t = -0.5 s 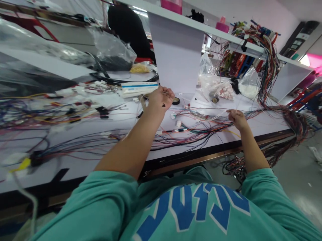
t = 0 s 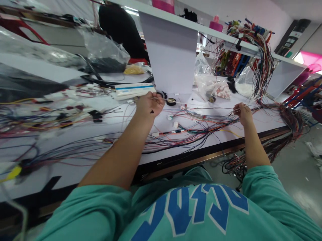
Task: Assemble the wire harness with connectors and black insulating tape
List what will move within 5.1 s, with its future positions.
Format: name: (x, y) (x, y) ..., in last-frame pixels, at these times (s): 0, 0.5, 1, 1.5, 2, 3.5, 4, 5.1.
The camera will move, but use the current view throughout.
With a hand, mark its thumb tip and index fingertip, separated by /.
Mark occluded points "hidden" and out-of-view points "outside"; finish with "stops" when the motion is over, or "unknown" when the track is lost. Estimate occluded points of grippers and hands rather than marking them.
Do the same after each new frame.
multicolored wire harness with black connector: (191, 136) (194, 135) (199, 135) (202, 135) (199, 136) (197, 134) (194, 134) (192, 136)
left hand: (151, 93)/(152, 93) (186, 95)/(184, 94) (216, 102)/(213, 105) (220, 104)/(217, 106) (214, 105)/(213, 107) (211, 109)/(210, 110) (195, 89)/(199, 91) (191, 110)/(193, 109)
right hand: (240, 101)/(235, 107) (231, 97)/(230, 104) (221, 97)/(224, 104) (221, 101)/(222, 104) (222, 115)/(221, 115) (221, 111)/(221, 112) (219, 116)/(220, 118) (224, 115)/(225, 117)

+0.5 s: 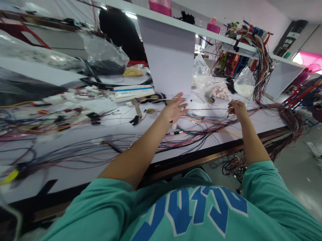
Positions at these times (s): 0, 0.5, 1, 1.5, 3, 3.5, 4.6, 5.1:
multicolored wire harness with black connector: (193, 136) (198, 136) (201, 136) (199, 137) (197, 134) (193, 135) (191, 137) (187, 138)
left hand: (184, 97)/(182, 95) (215, 103)/(211, 106) (219, 105)/(216, 107) (213, 106)/(212, 108) (210, 110)/(208, 111) (194, 90)/(197, 92) (190, 112)/(192, 110) (86, 68)/(98, 65)
right hand: (229, 97)/(229, 105) (220, 98)/(223, 104) (220, 102)/(221, 105) (221, 115)/(220, 116) (220, 112)/(220, 113) (218, 117)/(219, 119) (224, 116)/(224, 117) (225, 115)/(226, 117)

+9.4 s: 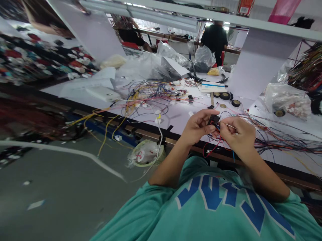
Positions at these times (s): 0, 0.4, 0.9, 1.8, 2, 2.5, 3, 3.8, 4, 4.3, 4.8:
multicolored wire harness with black connector: (225, 141) (226, 142) (232, 140) (232, 139) (231, 141) (232, 143) (235, 144) (241, 137) (238, 133) (243, 130) (245, 124)
left hand: (216, 128)/(218, 114) (218, 129)/(219, 116) (217, 128)/(221, 118) (218, 126)/(222, 116) (218, 127)/(222, 116) (223, 130)/(226, 119) (224, 131)/(228, 121) (228, 103)/(231, 94) (238, 72)/(245, 63) (239, 6)/outside (184, 18)/(191, 12)
right hand: (224, 123)/(220, 129) (222, 122)/(219, 128) (227, 123)/(227, 114) (231, 124)/(231, 127) (233, 126)/(232, 132) (232, 127)/(231, 133) (228, 127)/(228, 132) (230, 109)/(230, 103) unknown

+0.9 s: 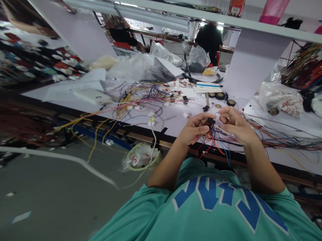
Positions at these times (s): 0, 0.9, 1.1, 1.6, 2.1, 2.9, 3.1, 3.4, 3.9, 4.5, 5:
multicolored wire harness with black connector: (226, 141) (226, 140) (225, 142) (227, 144) (229, 145) (234, 137) (232, 134) (236, 130) (239, 124) (237, 128) (236, 131)
left hand: (210, 129)/(215, 119) (211, 128)/(216, 117) (211, 128)/(216, 117) (216, 131)/(219, 120) (218, 132)/(222, 122) (220, 104)/(223, 94) (229, 72)/(236, 63) (228, 5)/outside (172, 18)/(179, 11) (154, 59)/(161, 57) (153, 77)/(160, 75)
right hand: (221, 124)/(221, 115) (225, 124)/(224, 127) (227, 127)/(226, 132) (226, 128)/(225, 133) (222, 128)/(222, 133) (223, 110)/(223, 103) unknown

